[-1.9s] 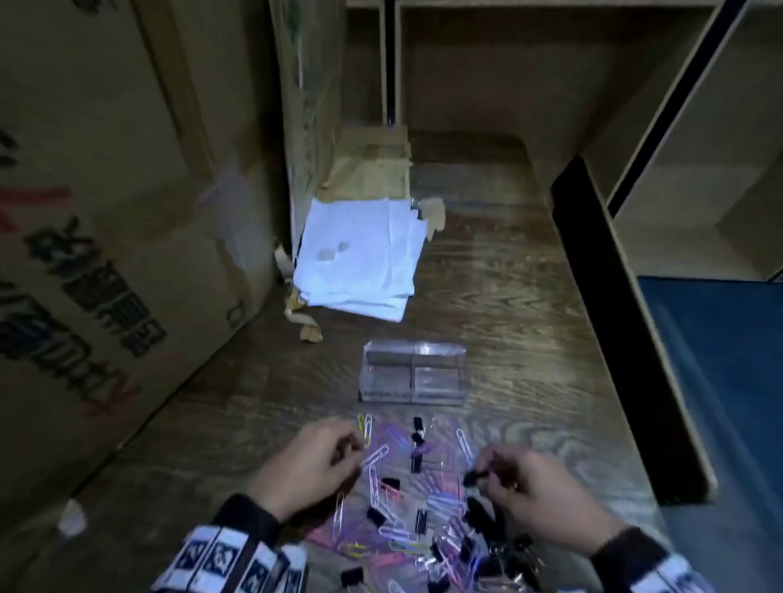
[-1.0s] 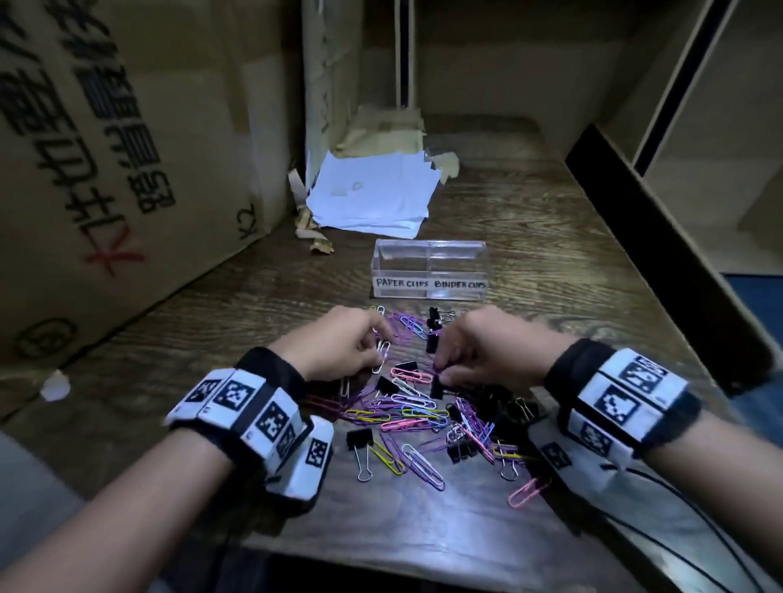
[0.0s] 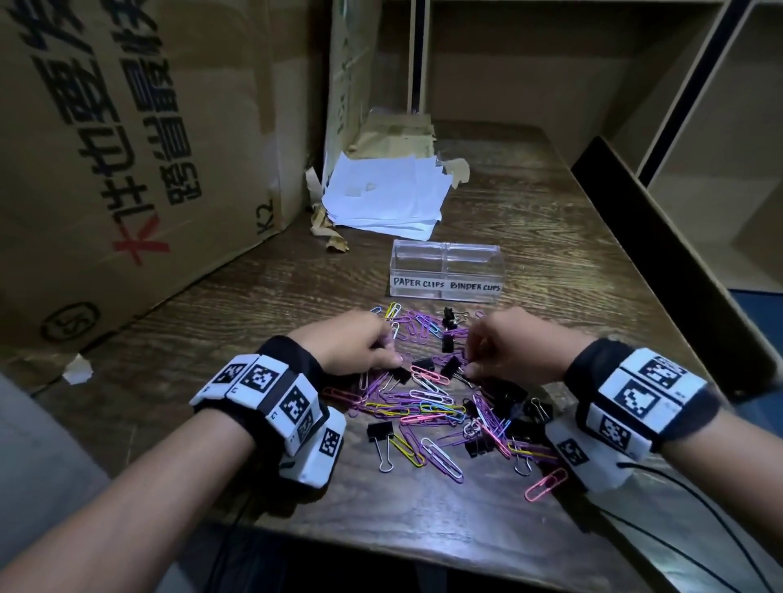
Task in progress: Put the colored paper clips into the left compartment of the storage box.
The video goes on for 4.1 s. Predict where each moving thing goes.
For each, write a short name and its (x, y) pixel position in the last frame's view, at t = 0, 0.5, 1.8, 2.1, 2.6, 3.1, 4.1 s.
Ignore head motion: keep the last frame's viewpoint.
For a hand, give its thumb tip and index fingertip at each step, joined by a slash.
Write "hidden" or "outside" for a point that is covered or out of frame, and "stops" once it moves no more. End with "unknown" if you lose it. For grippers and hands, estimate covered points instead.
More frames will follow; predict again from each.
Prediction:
left hand: (400, 363)/(385, 361) (405, 250)/(395, 264) (383, 327)/(368, 308) (376, 326)/(369, 328) (360, 302)/(371, 311) (381, 323)/(370, 323) (426, 256)/(426, 248)
right hand: (462, 371)/(468, 360) (455, 240)/(450, 265) (408, 336)/(427, 331) (434, 334)/(433, 342) (420, 354)/(427, 352) (417, 324)/(409, 322) (433, 259)/(430, 250)

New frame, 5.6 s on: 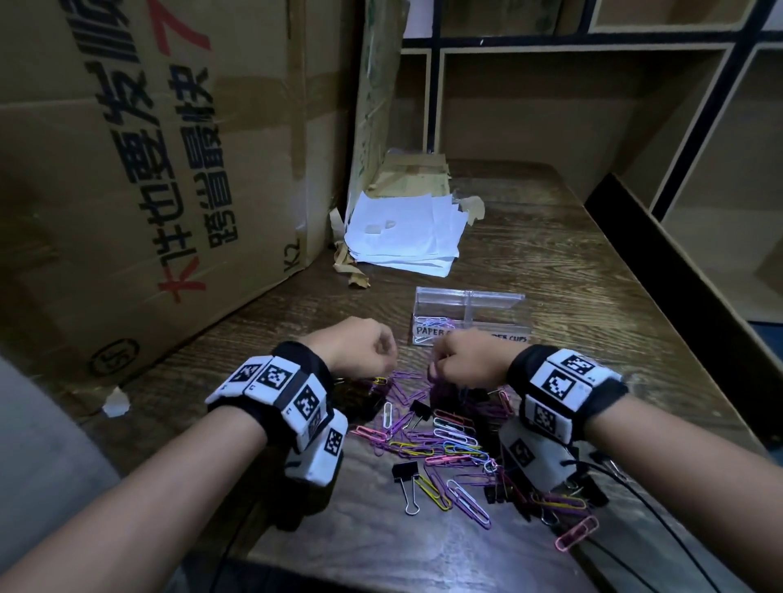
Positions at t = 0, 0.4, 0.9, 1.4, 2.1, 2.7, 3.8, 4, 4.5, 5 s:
left hand: (396, 361)/(396, 363) (386, 368)/(378, 369) (421, 277)/(433, 280) (432, 308)/(438, 308) (394, 374)/(389, 379) (379, 389)/(379, 381) (425, 295)/(431, 295) (397, 314)/(401, 309) (400, 411)/(396, 394) (412, 426)/(407, 414)
right hand: (438, 370)/(435, 377) (427, 392)/(440, 383) (449, 289)/(444, 288) (430, 388)/(439, 376) (440, 373)/(417, 366) (413, 383)/(419, 380) (461, 296)/(453, 297) (448, 312)/(435, 305) (437, 423)/(447, 411) (447, 426)/(455, 425)

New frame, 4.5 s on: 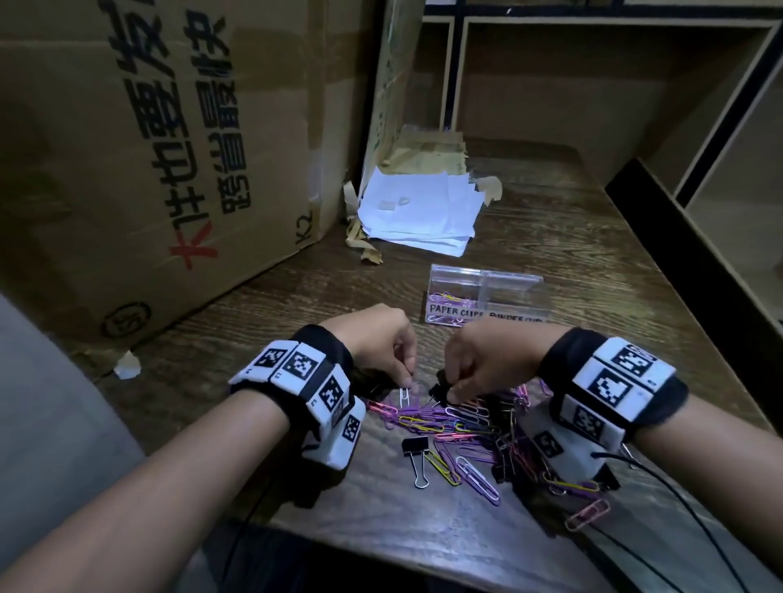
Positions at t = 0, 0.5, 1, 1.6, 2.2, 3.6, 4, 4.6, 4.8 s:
left hand: (411, 388)/(407, 370) (423, 403)/(418, 391) (426, 405)/(416, 392) (395, 340)/(418, 340) (456, 230)/(464, 248) (452, 391)/(441, 362) (443, 380)/(439, 360) (417, 324)/(414, 313) (415, 370)/(407, 357)
right hand: (449, 400)/(459, 389) (459, 404)/(467, 403) (455, 429)/(460, 407) (466, 369)/(449, 371) (485, 243)/(491, 249) (473, 395)/(474, 388) (456, 389)/(469, 377) (449, 329)/(446, 331) (447, 338)/(439, 329)

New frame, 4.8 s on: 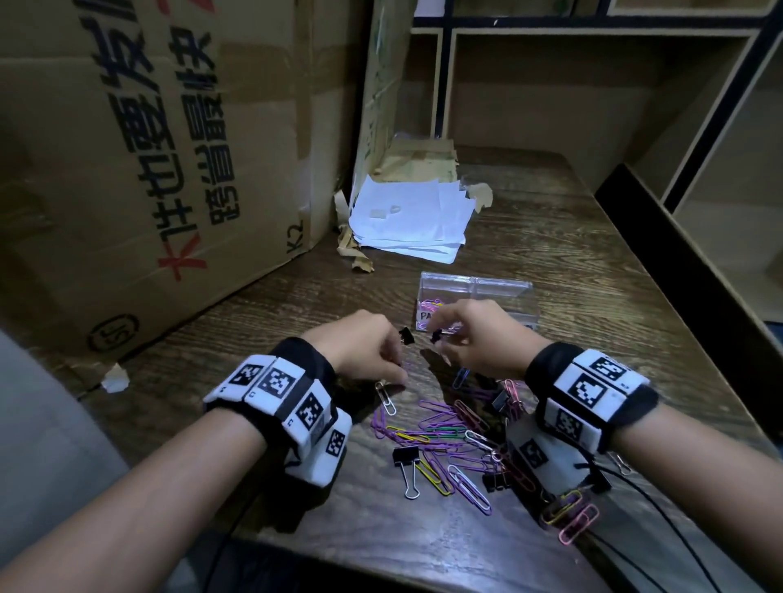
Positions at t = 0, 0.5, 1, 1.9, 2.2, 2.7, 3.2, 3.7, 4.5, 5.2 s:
green paper clip: (448, 433) (448, 433) (448, 433) (448, 433) (448, 433) (448, 433) (448, 433) (448, 433) (448, 433) (453, 388)
bunch of purple paper clips: hidden (438, 413) (444, 372) (440, 362) (444, 356) (451, 286) hidden hidden hidden hidden
left hand: (405, 379)/(398, 365) (393, 433)/(418, 399) (398, 371)/(403, 362) (400, 353)/(397, 377) (390, 397)/(390, 384) (444, 273)/(438, 275) (470, 281)/(476, 284) (415, 418)/(403, 383) (427, 394)/(412, 381) (438, 391)/(430, 391)
right hand: (437, 346)/(429, 336) (451, 428)/(444, 402) (462, 384)/(453, 381) (466, 381)/(439, 362) (463, 361)/(461, 374) (474, 292)/(450, 281) (474, 422)/(470, 390) (444, 412)/(464, 402) (473, 353)/(451, 354) (458, 386)/(471, 381)

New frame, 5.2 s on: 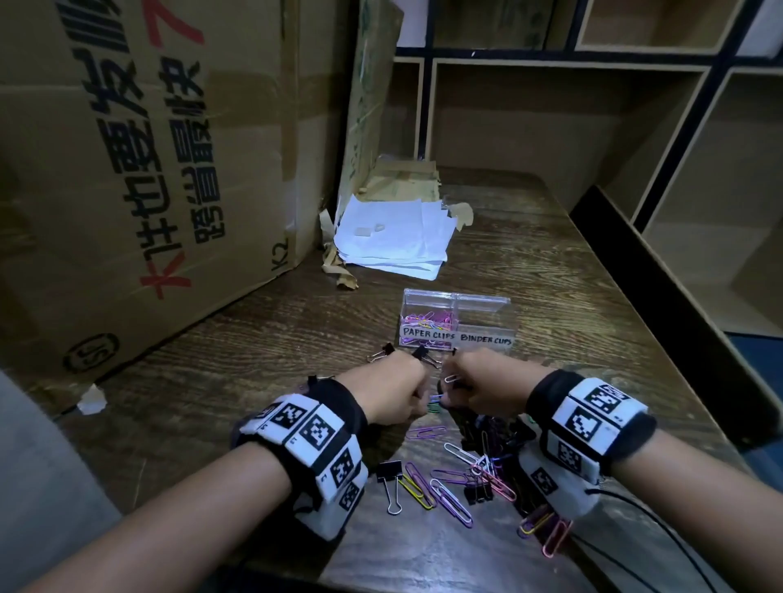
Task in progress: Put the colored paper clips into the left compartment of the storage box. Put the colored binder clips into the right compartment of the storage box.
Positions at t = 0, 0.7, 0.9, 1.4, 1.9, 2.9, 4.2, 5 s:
left hand: (421, 405)/(413, 406) (425, 292)/(433, 287) (421, 298)/(434, 286) (262, 405)/(303, 386) (303, 430)/(307, 397) (407, 389)/(415, 397) (417, 407)/(434, 426) (438, 405)/(436, 406)
right hand: (440, 400)/(452, 394) (452, 304)/(431, 285) (458, 307)/(451, 270) (362, 400)/(353, 382) (380, 420)/(361, 404) (455, 413)/(474, 407) (464, 426)/(475, 422) (469, 384)/(469, 387)

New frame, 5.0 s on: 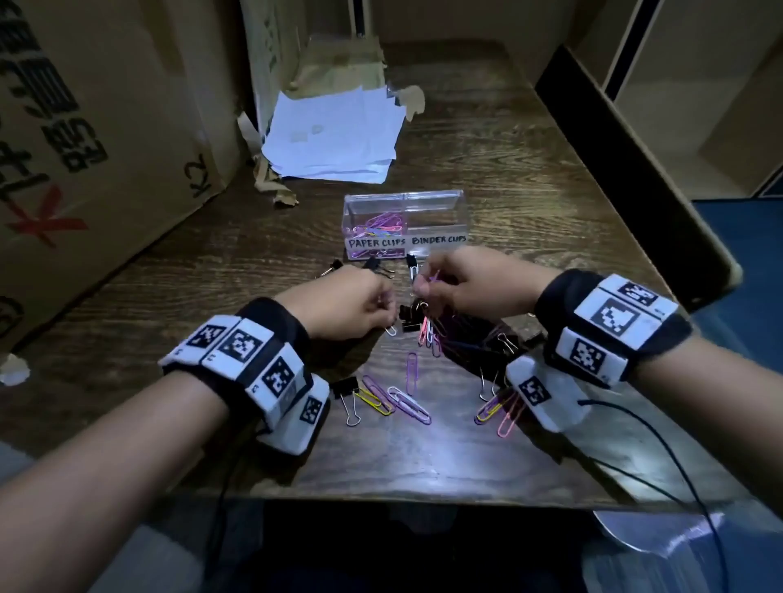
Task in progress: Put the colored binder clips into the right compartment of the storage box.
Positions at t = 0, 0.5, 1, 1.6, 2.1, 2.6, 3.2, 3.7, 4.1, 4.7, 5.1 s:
yellow paper clip: (373, 401) (373, 401) (373, 401) (373, 401) (373, 401) (373, 401) (373, 401) (373, 401) (373, 401) (373, 401) (394, 333)
bunch of white and purple paper clips: (409, 405) (409, 405) (409, 405) (409, 405) (410, 407) (402, 347) (367, 286) hidden hidden hidden hidden
left hand: (392, 315)/(391, 316) (377, 309)/(357, 319) (361, 258)/(381, 265) (361, 160)/(368, 205) (404, 405)/(406, 375) (395, 353)/(381, 348) (347, 286)/(363, 307) (355, 195)/(371, 206) (361, 141)/(377, 175) (363, 410)/(367, 367) (386, 336)/(381, 333)
right hand: (420, 288)/(421, 291) (427, 313)/(420, 304) (431, 263)/(437, 289) (387, 199)/(386, 221) (416, 320)/(438, 307) (423, 308)/(426, 302) (457, 259)/(459, 265) (412, 157)/(418, 160) (394, 149)/(381, 168) (433, 333)/(450, 304) (433, 283)/(437, 277)

